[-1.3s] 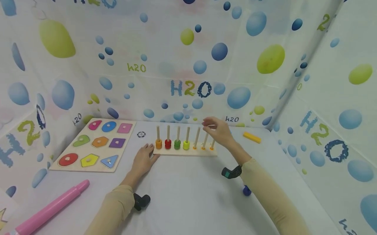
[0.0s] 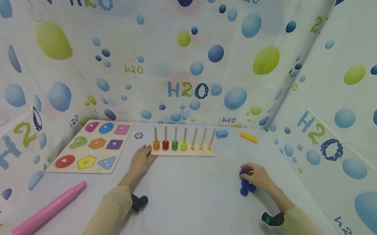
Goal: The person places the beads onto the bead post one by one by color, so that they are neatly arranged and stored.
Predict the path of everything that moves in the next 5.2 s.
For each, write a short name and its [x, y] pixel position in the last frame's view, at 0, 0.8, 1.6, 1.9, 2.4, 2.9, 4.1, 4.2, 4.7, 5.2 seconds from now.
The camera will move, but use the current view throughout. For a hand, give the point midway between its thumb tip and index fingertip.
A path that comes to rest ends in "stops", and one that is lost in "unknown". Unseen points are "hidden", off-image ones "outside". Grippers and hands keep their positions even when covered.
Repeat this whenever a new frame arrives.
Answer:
blue wooden bead: [243, 174] [219, 144] [197, 127] [193, 148] stops
blue wooden bead: [245, 183] [245, 183] [245, 183] [245, 183] [245, 183] [245, 183] [232, 164] [226, 158] [204, 128] [197, 127]
right hand: [236, 171] [214, 142] [191, 125] [192, 123] [209, 137] [233, 167] [227, 161] [221, 155] [200, 126] [192, 125]

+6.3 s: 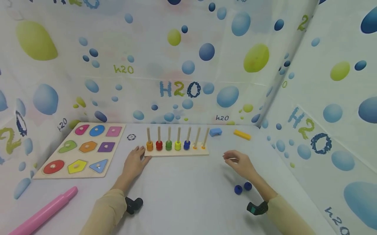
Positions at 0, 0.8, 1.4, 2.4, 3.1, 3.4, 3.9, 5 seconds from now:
blue wooden bead: [248, 186] [248, 188] [246, 178] [196, 129] [190, 127] [188, 140] stops
right hand: [220, 157] [243, 183] [241, 176] [192, 128] [186, 124] [193, 126] [216, 154] [232, 188]

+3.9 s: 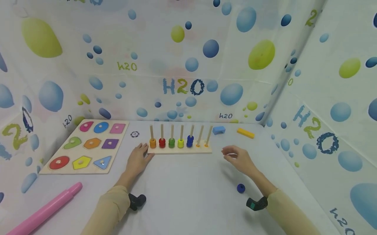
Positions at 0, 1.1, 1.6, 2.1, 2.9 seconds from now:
blue wooden bead: [241, 188] [241, 189] [227, 167] [205, 133] [193, 124]
right hand: [219, 152] [235, 187] [221, 164] [200, 131] [188, 122]

